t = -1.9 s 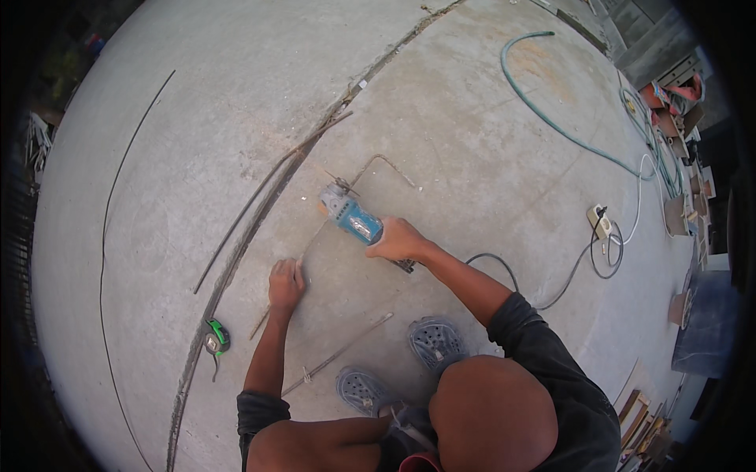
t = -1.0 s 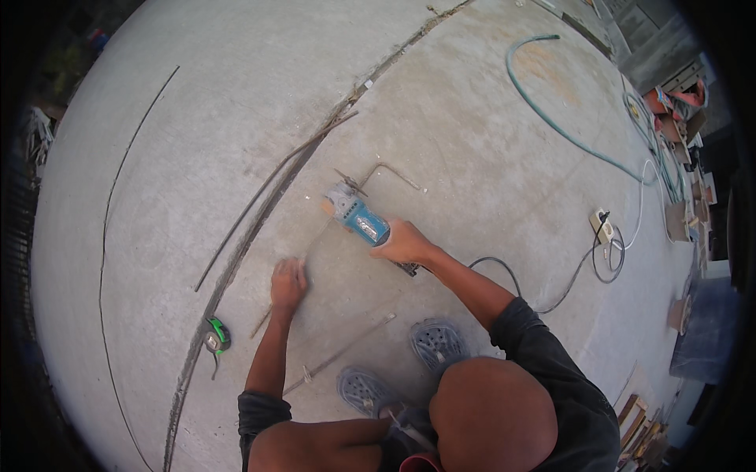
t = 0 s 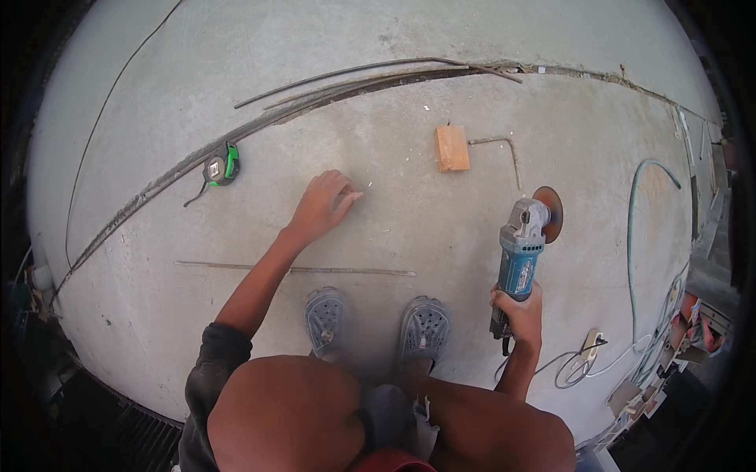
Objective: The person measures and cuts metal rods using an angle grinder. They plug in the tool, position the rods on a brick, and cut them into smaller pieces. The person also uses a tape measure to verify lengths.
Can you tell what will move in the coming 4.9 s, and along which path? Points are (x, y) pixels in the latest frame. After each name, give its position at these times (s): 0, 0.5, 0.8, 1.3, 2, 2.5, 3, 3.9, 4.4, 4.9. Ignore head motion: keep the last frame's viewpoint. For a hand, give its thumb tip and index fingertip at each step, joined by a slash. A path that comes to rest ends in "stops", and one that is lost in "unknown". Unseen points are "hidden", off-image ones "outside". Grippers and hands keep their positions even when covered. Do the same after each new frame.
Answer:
blue angle grinder: (520, 260) (520, 265) (533, 271) (512, 272) (475, 214) (461, 181) (449, 159) (452, 162) (455, 160) (455, 156)
metal rod with white tie: (298, 269) (293, 267) (349, 217) (388, 181) (393, 155) (391, 149) (378, 145) stops
left hand: (356, 201)/(348, 190) (277, 272)/(275, 265) (335, 231)/(336, 217) (347, 202)/(343, 190) (347, 174)/(348, 166) (349, 166)/(341, 168) (341, 164)/(335, 165) (345, 167)/(338, 168) stops
right hand: (497, 293)/(500, 289) (496, 299)/(499, 291) (505, 307)/(508, 299) (488, 307)/(493, 297) (463, 255)/(469, 236) (449, 220)/(462, 207) (436, 197)/(451, 186) (440, 200)/(453, 189) (446, 200)/(457, 189) (447, 196)/(457, 188)

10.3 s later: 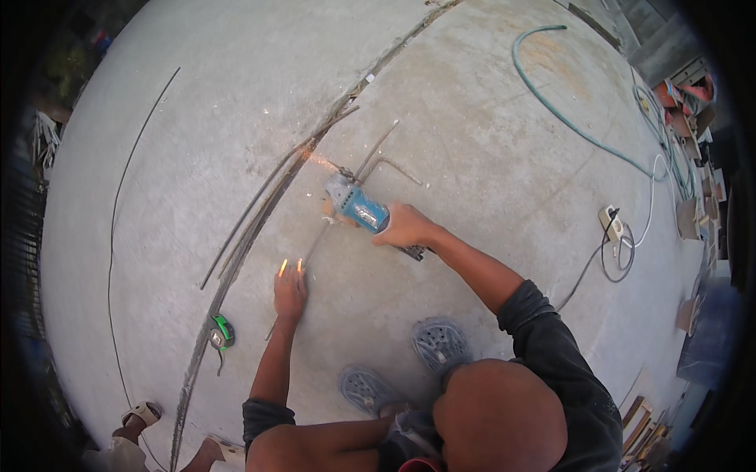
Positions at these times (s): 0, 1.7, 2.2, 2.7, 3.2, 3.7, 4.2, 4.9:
blue angle grinder: (363, 210) (363, 209) (365, 210) (367, 215) (407, 220) (387, 234) (411, 239) (540, 219)
left hand: (302, 271)/(298, 277) (303, 271)/(298, 277) (302, 271)/(299, 277) (301, 272)/(297, 276) (419, 311)/(420, 302) (427, 305)/(425, 297) (433, 316)/(425, 296) (364, 345)/(366, 336)
right hand: (378, 241)/(386, 226) (377, 241)/(384, 227) (378, 242)/(386, 229) (382, 248)/(389, 233) (409, 258)/(415, 246) (395, 271)/(404, 262) (413, 276)/(424, 258) (523, 238)/(552, 235)

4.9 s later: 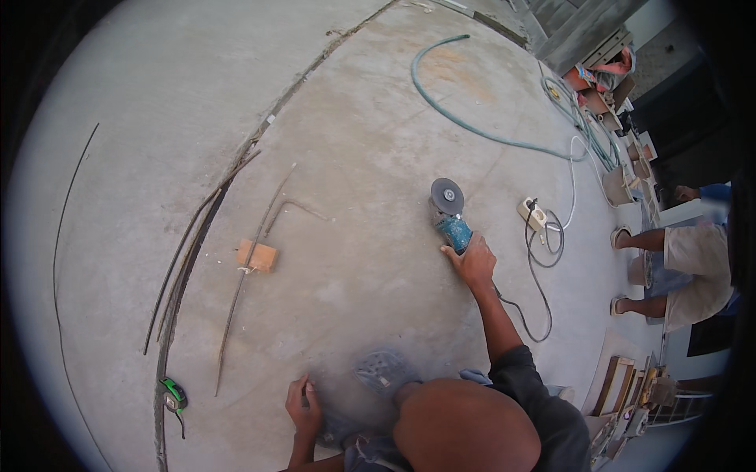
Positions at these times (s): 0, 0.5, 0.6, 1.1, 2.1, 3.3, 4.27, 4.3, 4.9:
metal rod with white tie: (239, 289) (239, 289) (239, 289) (239, 289) (232, 301) (219, 378) (214, 355) stops
thick dark metal rod: (178, 250) (178, 250) (178, 250) (178, 250) (178, 250) (178, 250) (160, 274) (163, 280) (240, 343)
short metal rod piece with white tip: hidden hidden hidden hidden (269, 187) (299, 214) stops
short dark metal rod piece: hidden hidden hidden hidden hidden hidden (211, 183) (214, 192) (272, 289)
left hand: (308, 385)/(307, 376) (312, 387)/(312, 380) (312, 386)/(311, 379) (307, 382)/(307, 375) (232, 336)/(231, 336) (237, 421)/(238, 422) (232, 392)/(207, 390) (222, 385)/(192, 385) (238, 355)/(235, 357)
right hand: (441, 250)/(470, 241) (451, 240)/(478, 231) (452, 240)/(479, 229) (455, 241)/(482, 222) (369, 274)/(366, 241) (308, 210)/(298, 199) (232, 160)/(229, 155) (240, 165)/(234, 160) (286, 304)/(277, 310)

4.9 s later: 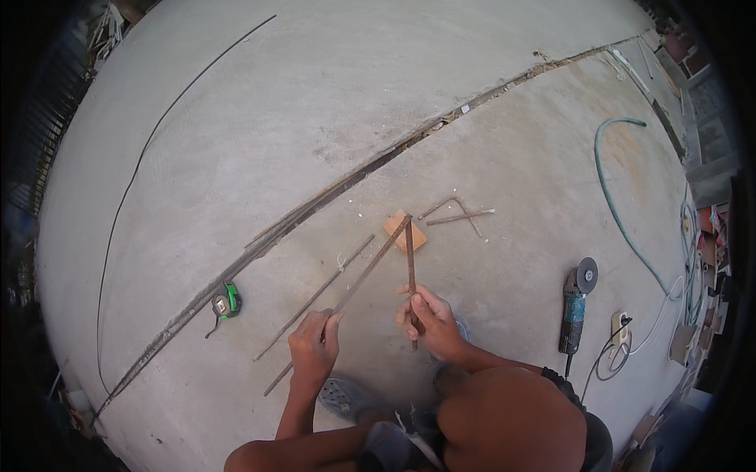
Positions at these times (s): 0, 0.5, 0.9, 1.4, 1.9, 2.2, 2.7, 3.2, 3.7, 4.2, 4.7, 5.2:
thin metal rod: (325, 192) (325, 192) (325, 192) (325, 192) (311, 203) (301, 209) (316, 310) (321, 304) (315, 273) (427, 292) (604, 427) (522, 453)
metal rod with white tie: (315, 296) (315, 296) (315, 296) (315, 296) (315, 296) (315, 296) (315, 296) (319, 306) (318, 286) (452, 309) (610, 432) (529, 455)
thick dark metal rod: (340, 304) (308, 301) (320, 309) (320, 302) (320, 302) (320, 302) (320, 302) (319, 302) (315, 265) (404, 273) (605, 426) (523, 450)
short dark metal rod piece: (411, 280) (465, 220) (471, 222) stops
left hand: (333, 315)/(328, 315) (303, 311)/(299, 309) (319, 316)/(308, 306) (311, 299)/(302, 292) (293, 216)/(287, 215) (293, 225)/(287, 223) (307, 343)/(285, 326) (303, 328)/(294, 323) (287, 301)/(277, 292) (334, 323)/(335, 320) (393, 327)/(396, 319) (363, 319)/(366, 318)
right hand: (412, 297)/(396, 295) (484, 232)/(478, 213) (476, 258)/(484, 231) (473, 263)/(477, 242) (472, 266)/(474, 246) (472, 266)/(473, 246) (474, 265)/(474, 245) (473, 288)/(477, 271) (403, 394)/(397, 376) (380, 355)/(380, 312) (610, 419)/(604, 420) (531, 451)/(536, 457)

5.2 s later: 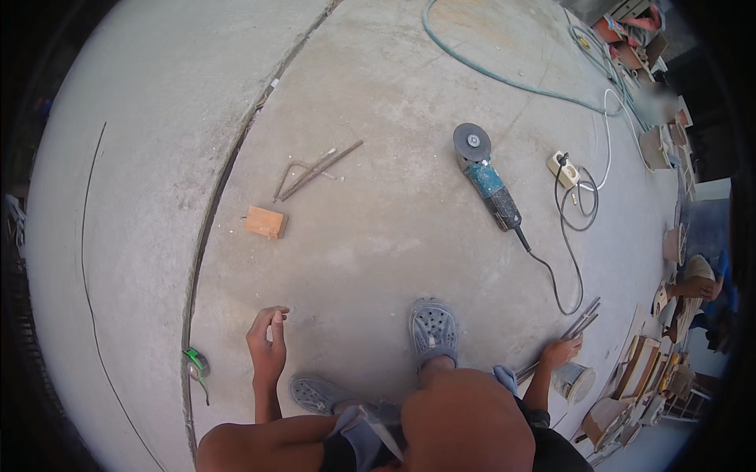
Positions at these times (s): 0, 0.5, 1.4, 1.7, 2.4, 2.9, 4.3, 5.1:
green and black tape measure: (196, 365) (196, 365) (196, 365) (196, 365) (206, 352) (162, 322) stops
long thin hairpin-bent metal rod: (91, 309) (91, 309) (91, 309) (91, 309) (91, 309) (91, 309) (87, 335) (84, 301)
left hand: (278, 313)/(285, 311) (246, 387)/(232, 373) outside outside (216, 353)/(193, 353) (170, 321)/(150, 320) (226, 359)/(225, 360) (261, 326)/(245, 316)
right hand: (570, 335)/(580, 337) (549, 301)/(566, 290) (415, 301)/(411, 285) (416, 299)/(412, 284) (417, 299)/(413, 286) (410, 301)/(406, 292) (381, 297)/(372, 291) (316, 303)/(307, 302)

